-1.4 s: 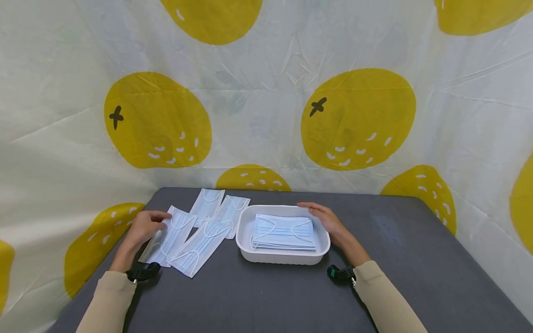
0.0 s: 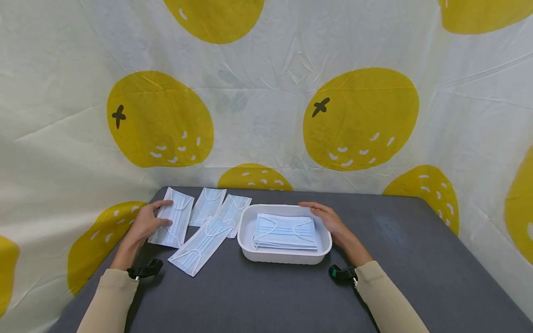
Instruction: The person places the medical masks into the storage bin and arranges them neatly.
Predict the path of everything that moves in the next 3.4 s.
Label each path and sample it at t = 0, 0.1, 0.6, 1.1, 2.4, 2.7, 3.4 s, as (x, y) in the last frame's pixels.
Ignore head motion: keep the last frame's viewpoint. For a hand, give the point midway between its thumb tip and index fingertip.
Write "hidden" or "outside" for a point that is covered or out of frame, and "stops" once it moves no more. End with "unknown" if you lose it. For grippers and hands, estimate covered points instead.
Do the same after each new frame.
light blue medical mask: (172, 218) (172, 216) (180, 210) (188, 207) (215, 208) (219, 207) (236, 198)
left hand: (175, 213) (175, 211) (183, 203) (190, 201) (215, 202) (220, 201) (238, 193)

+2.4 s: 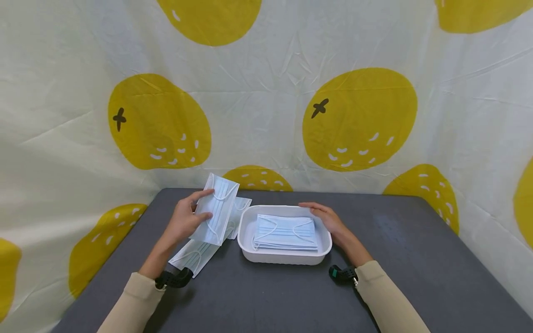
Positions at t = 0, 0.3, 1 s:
light blue medical mask: (215, 210) (219, 208) (235, 200)
left hand: (215, 203) (220, 203) (237, 194)

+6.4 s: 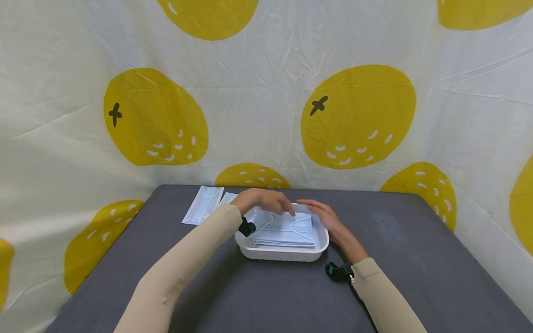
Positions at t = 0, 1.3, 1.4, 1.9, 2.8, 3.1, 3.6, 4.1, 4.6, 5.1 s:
light blue medical mask: (205, 232) (205, 232) (205, 232) (205, 232) (205, 232) (205, 232) (205, 232) (205, 232) (196, 241) (196, 239)
left hand: (294, 216) (277, 204) (273, 202) (226, 195) (205, 213) (202, 216) (204, 223) (202, 226) (201, 232) (203, 228)

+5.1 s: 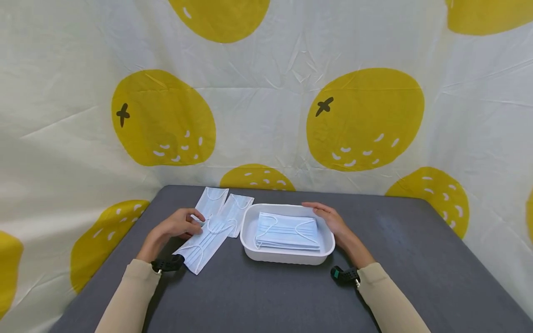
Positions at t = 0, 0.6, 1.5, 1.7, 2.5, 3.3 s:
light blue medical mask: (205, 244) (203, 247) (213, 239) (216, 228) (230, 220) (266, 208)
left hand: (207, 229) (212, 234) (215, 219) (217, 214) (230, 206) (263, 199)

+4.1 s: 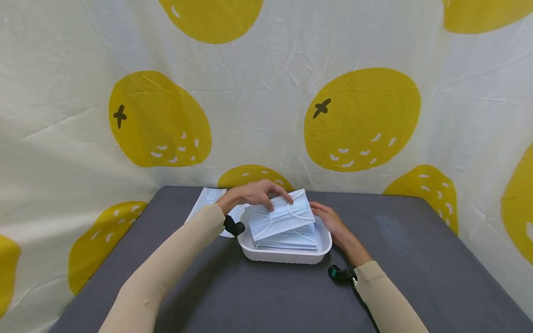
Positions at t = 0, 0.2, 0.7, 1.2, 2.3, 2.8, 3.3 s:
light blue medical mask: (281, 217) (282, 220) (285, 227) stops
left hand: (287, 207) (289, 211) (293, 219) (292, 222) (296, 216) (295, 211) (277, 205)

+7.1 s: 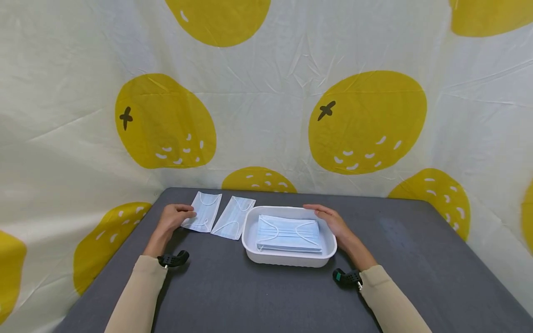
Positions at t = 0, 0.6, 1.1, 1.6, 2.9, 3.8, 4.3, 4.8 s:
light blue medical mask: (202, 212) (200, 214) (200, 211) (202, 201) (249, 198) (284, 219) (293, 227) (293, 231)
left hand: (198, 213) (198, 216) (199, 214) (200, 204) (242, 201) (280, 214) (292, 221) (290, 224)

